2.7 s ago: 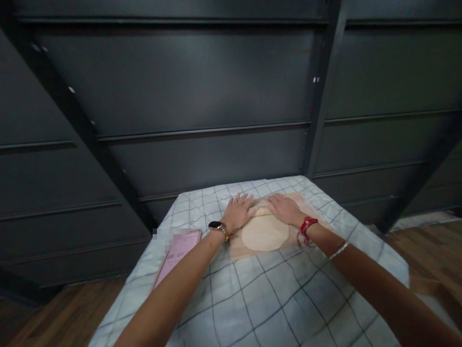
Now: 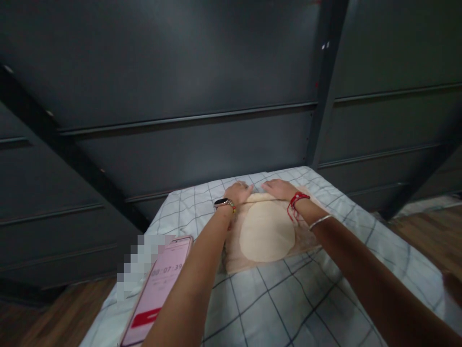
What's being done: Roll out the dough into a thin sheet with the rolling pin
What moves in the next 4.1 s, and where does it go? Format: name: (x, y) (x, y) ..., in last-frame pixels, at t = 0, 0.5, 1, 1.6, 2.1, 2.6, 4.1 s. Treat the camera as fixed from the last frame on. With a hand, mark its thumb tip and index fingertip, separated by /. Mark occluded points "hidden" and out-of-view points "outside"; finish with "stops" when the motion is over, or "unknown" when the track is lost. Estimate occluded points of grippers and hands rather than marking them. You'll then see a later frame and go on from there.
wooden rolling pin: (260, 198) (261, 201) (265, 216) (270, 218) (268, 212) (271, 221) (272, 225)
right hand: (263, 188)/(264, 190) (264, 194)/(267, 196) (273, 215)/(274, 211) (279, 212)/(276, 209) (274, 202)/(269, 202) (279, 218)/(279, 208) (282, 224)/(282, 223)

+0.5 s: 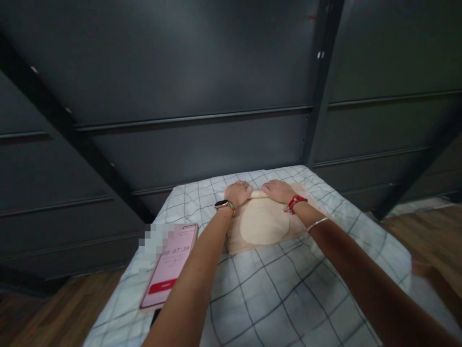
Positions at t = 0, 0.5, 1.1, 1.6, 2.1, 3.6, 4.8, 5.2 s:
wooden rolling pin: (259, 195) (263, 207) (267, 209) (265, 205) (268, 212) (269, 215) (262, 218) (262, 218)
right hand: (262, 189)/(264, 191) (270, 206)/(271, 204) (275, 204)/(273, 202) (271, 196)/(267, 196) (275, 209)/(275, 201) (277, 213)/(278, 214) (275, 240)/(270, 231) (276, 237)/(271, 231)

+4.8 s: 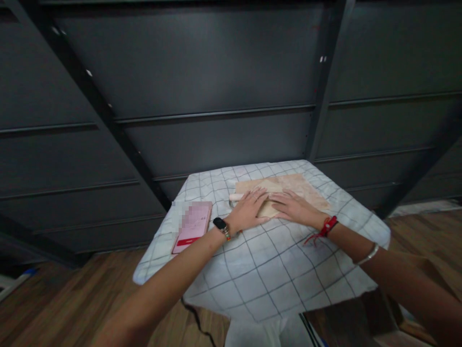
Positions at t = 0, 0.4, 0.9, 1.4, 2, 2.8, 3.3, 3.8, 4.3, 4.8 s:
left hand: (270, 221)/(270, 197) (266, 219)/(265, 209) (264, 216)/(263, 211) (260, 212)/(266, 210) (258, 222)/(266, 209) (255, 190)/(255, 183) (252, 189)/(249, 194) (253, 195)/(255, 189) (253, 193)/(254, 185) (252, 187)/(254, 178)
right hand: (275, 216)/(271, 209) (276, 213)/(272, 209) (278, 208)/(273, 206) (279, 207)/(273, 207) (284, 212)/(272, 208) (275, 187)/(270, 184) (272, 196)/(276, 198) (274, 198)/(275, 200) (272, 194)/(266, 185) (271, 188)/(265, 181)

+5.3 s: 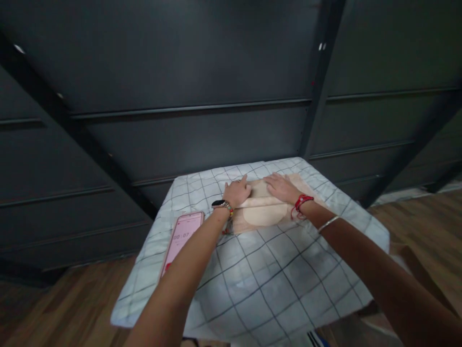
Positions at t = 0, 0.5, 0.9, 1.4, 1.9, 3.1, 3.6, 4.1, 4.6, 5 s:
wooden rolling pin: (261, 201) (263, 212) (260, 205) (261, 199) (261, 208) (262, 200) (261, 203) (261, 196) stops
left hand: (248, 187)/(246, 177) (251, 204)/(251, 195) (247, 191)/(246, 186) (248, 184)/(245, 185) (250, 200)/(250, 195) (250, 189)/(250, 187) (252, 190)/(250, 189) (251, 189)/(250, 188) (252, 189)/(250, 183) (251, 188)/(249, 181)
right hand: (268, 187)/(263, 182) (271, 206)/(265, 197) (266, 195)/(261, 187) (266, 183)/(262, 179) (267, 204)/(262, 191) (266, 188)/(260, 179) stops

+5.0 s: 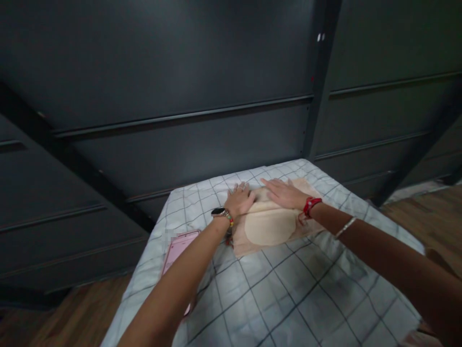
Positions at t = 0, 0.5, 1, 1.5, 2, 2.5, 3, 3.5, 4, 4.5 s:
wooden rolling pin: (264, 206) (266, 208) (265, 207) (265, 204) (265, 207) (265, 199) (265, 207) (265, 197) (266, 204) (266, 194)
left hand: (254, 200)/(252, 191) (256, 200)/(255, 192) (255, 199)/(253, 193) (255, 197)/(253, 195) (257, 196)/(254, 194) (256, 194)/(252, 196) (258, 196)/(254, 197) (256, 195)/(252, 196) (259, 195)/(254, 197) (260, 192)/(253, 196)
right hand: (271, 200)/(264, 187) (270, 200)/(261, 187) (272, 201)/(264, 189) (274, 198)/(266, 187) (273, 198)/(265, 187) (272, 194)/(266, 184) (271, 195)/(263, 186) (271, 193)/(264, 183) (270, 192)/(262, 183) (267, 189)/(263, 180)

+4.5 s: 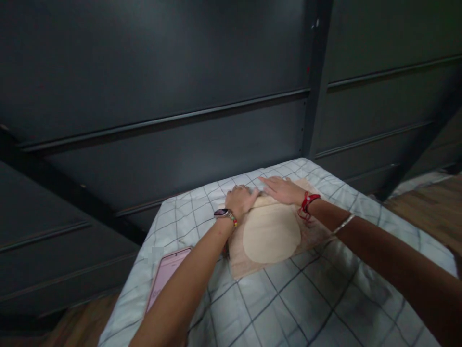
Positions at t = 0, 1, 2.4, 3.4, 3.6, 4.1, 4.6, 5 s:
wooden rolling pin: (265, 200) (265, 202) (261, 194) (265, 223) (264, 224) (253, 215) (247, 210) (255, 213)
left hand: (259, 198)/(252, 203) (257, 198)/(251, 199) (256, 186)/(249, 190) (254, 231)/(250, 226) (251, 230)/(247, 229) (243, 213)/(239, 213) unknown
right hand: (266, 195)/(261, 185) (265, 192)/(259, 183) (261, 180)/(258, 175) (284, 226)/(271, 218) (278, 222)/(269, 216) (254, 205)/(250, 192) (245, 194)/(240, 186) (255, 204)/(250, 196)

